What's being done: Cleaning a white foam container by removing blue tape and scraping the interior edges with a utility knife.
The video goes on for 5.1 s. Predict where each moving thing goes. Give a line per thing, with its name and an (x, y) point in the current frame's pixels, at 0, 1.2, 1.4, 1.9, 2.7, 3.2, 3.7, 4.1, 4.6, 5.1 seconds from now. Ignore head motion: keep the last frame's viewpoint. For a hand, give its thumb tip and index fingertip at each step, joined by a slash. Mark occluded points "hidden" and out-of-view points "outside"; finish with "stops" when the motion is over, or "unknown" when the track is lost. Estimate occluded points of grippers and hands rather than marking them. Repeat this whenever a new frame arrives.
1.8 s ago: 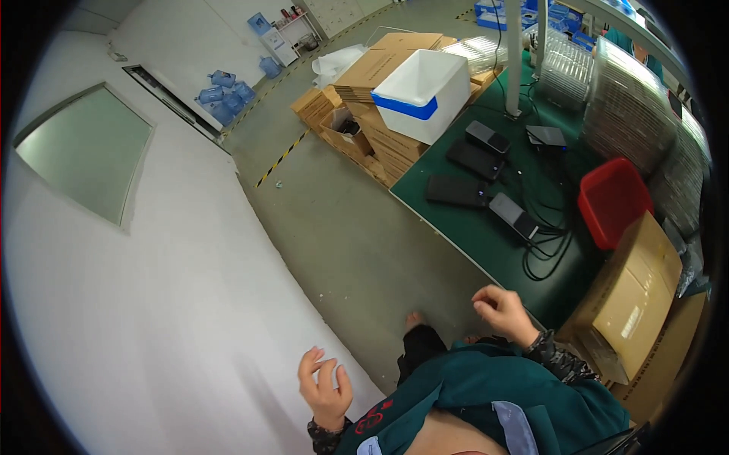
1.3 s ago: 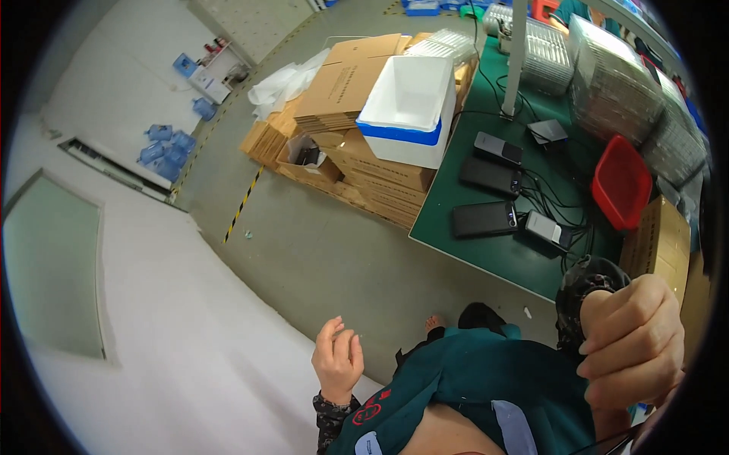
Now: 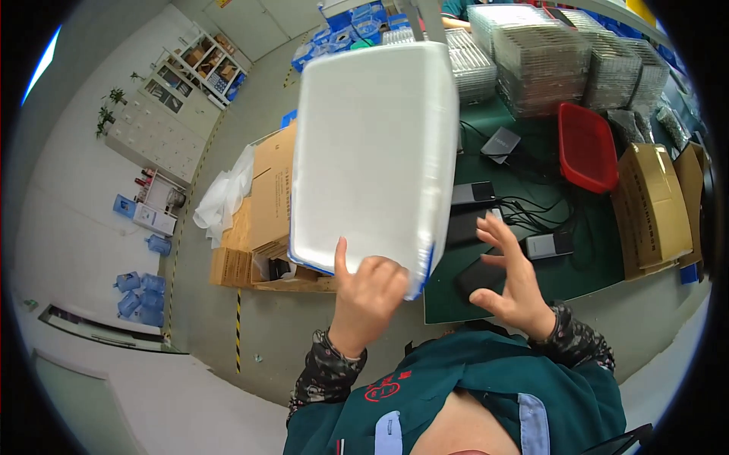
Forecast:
white foam container: (371, 163) (356, 190) (360, 200) (358, 208) (357, 218) (368, 230) (376, 224) (380, 221) (396, 211) (406, 224)
blue tape: (424, 268) (297, 295) (299, 294) (319, 373) (316, 376) (327, 382) (318, 368) (315, 369) (323, 353) (326, 359)
left hand: (407, 283)/(398, 278) (321, 303)/(303, 308) (324, 309)/(313, 315) (324, 322)/(314, 327) (318, 322)/(308, 323) (341, 331)/(325, 337) (312, 301)/(301, 317) (313, 306)/(307, 302) (329, 293)/(324, 293) (358, 307)/(342, 301)
right hand: (471, 292)/(485, 228) (416, 247)/(410, 226) (419, 254)/(413, 233) (419, 263)/(411, 243) (420, 271)/(411, 251) (433, 281)/(421, 260) (433, 285)/(425, 266) (435, 281)/(428, 259) (444, 278)/(437, 257) (452, 289)/(445, 266)

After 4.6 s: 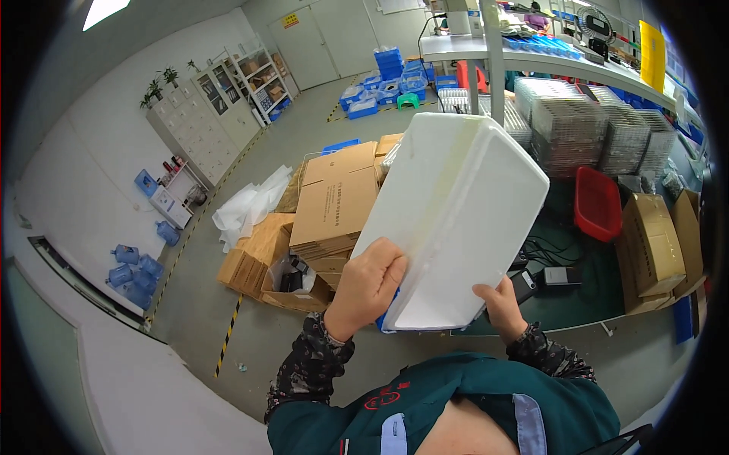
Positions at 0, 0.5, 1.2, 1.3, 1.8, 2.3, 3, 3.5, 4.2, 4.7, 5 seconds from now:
white foam container: (450, 222) (458, 232) (464, 230) (463, 229) (473, 237) (567, 227) (625, 282) (652, 341) hidden hidden hidden
blue tape: (384, 318) (393, 317) (387, 300) (390, 298) (401, 311) (477, 336) (589, 361) (622, 355) (665, 378) hidden hidden
left hand: (400, 264)/(393, 265) (429, 273)/(413, 269) (413, 241)/(401, 239) (420, 243)/(405, 239) (434, 249)/(423, 248) (483, 261)/(495, 249) (636, 299)/(634, 297) (659, 352)/(654, 325) unknown
right hand: (476, 290)/(472, 272) (482, 300)/(478, 281) (481, 297)/(479, 276) (481, 296)/(480, 275) (488, 299)/(490, 281) (542, 308)/(551, 296) (585, 345)/(588, 328) (602, 385)/(609, 373) (628, 436)/(632, 433) unknown

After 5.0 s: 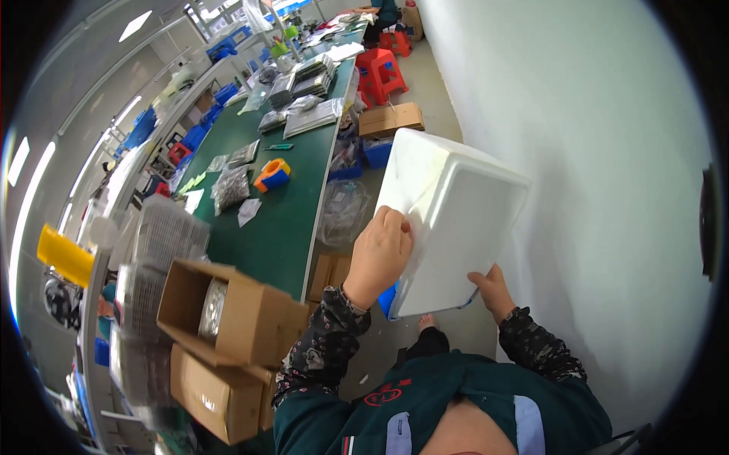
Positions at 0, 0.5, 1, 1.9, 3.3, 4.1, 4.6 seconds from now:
white foam container: (449, 218) (418, 154) (324, 154) (268, 225) (261, 218) (268, 231) (272, 233)
blue tape: (388, 299) (385, 198) (318, 196) (289, 238) (288, 235) (283, 206) (359, 280)
left hand: (404, 232)/(400, 231) (405, 152)/(394, 160) (306, 161)/(300, 176) (286, 220)/(281, 223) (267, 208)/(269, 210) (269, 218)/(275, 218) (400, 329)/(403, 323)
right hand: (469, 275)/(469, 257) (445, 208)/(445, 201) (388, 200)/(375, 199) (287, 165)/(285, 154) (311, 160)/(296, 153) (271, 230)/(254, 241) (270, 227)/(254, 238)

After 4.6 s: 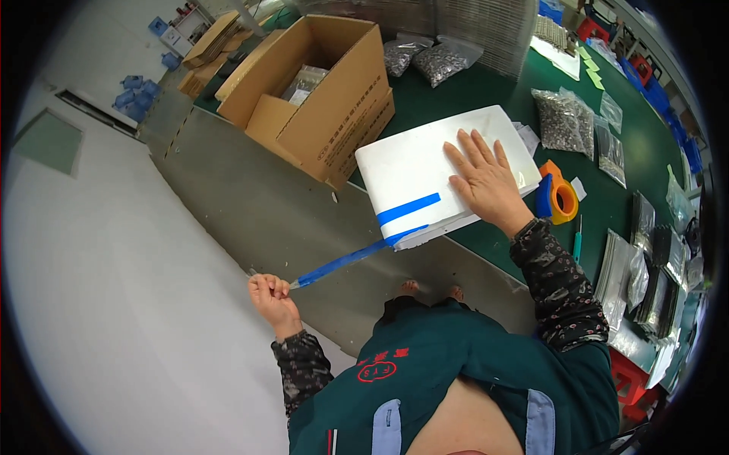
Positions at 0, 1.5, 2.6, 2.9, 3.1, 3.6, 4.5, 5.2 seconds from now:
blue tape: (347, 260) (346, 238) (339, 238) (382, 239) (378, 263) (343, 327) (345, 213) (354, 197)
left hand: (264, 277)/(270, 282) (387, 234)/(381, 233) (406, 228)/(396, 227) (385, 223)/(377, 224) (343, 239)/(348, 244) (372, 304)/(369, 301) (425, 198)/(422, 194) (427, 202)/(432, 195)

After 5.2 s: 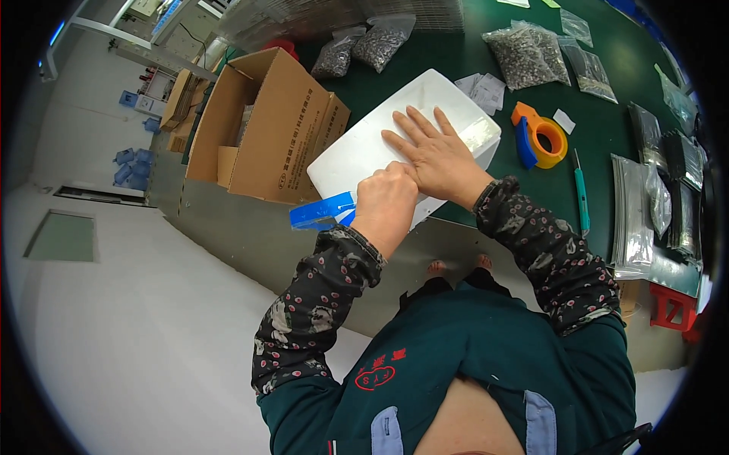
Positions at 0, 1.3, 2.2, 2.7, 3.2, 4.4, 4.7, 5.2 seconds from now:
white foam container: hidden (404, 158) (405, 159) (386, 169) (399, 128) (463, 136) (445, 142) (409, 154)
blue tape: (321, 212) (348, 235) (410, 258) (413, 252) (289, 248) (399, 213) (389, 254) (361, 268)
left hand: (393, 193)/(396, 185) (318, 199)/(329, 206) (401, 279)/(399, 277) (402, 270)/(403, 267) (290, 292)/(289, 199) (390, 211)/(398, 213) (382, 250)/(388, 251) (350, 264)/(356, 264)

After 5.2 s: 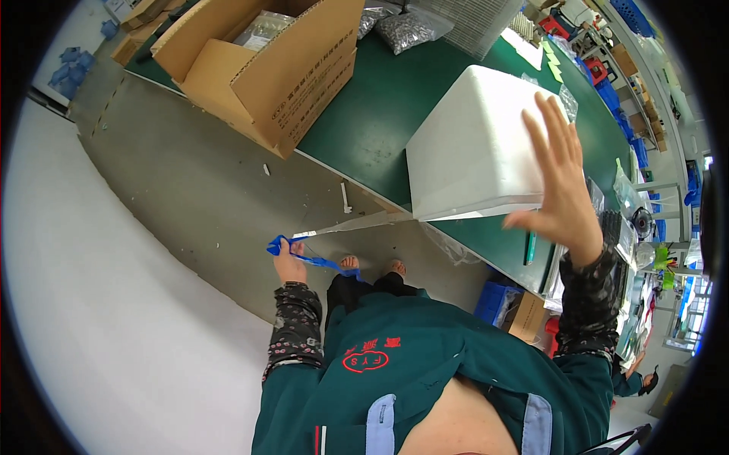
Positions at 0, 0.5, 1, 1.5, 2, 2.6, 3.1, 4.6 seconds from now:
white foam container: (484, 146) (459, 147) (461, 146) (471, 137) (449, 158) (447, 152) (459, 154) (438, 133)
blue tape: (290, 248) (226, 253) (214, 272) (197, 327) (351, 198) (412, 194) (365, 191) (344, 216)
left hand: (280, 240)/(285, 241) (210, 249)/(216, 246) (216, 269)/(216, 268) (189, 310)/(199, 317) (354, 202)/(362, 174) (419, 206)/(416, 187) (403, 201)/(412, 197) (352, 203)/(352, 213)
right hand: (508, 188)/(516, 115) (573, 164)/(568, 137) (537, 182)/(545, 159) (549, 193)/(556, 167) (532, 187)/(537, 160) (523, 186)/(533, 160) (520, 186)/(532, 160) (503, 159)/(493, 127)

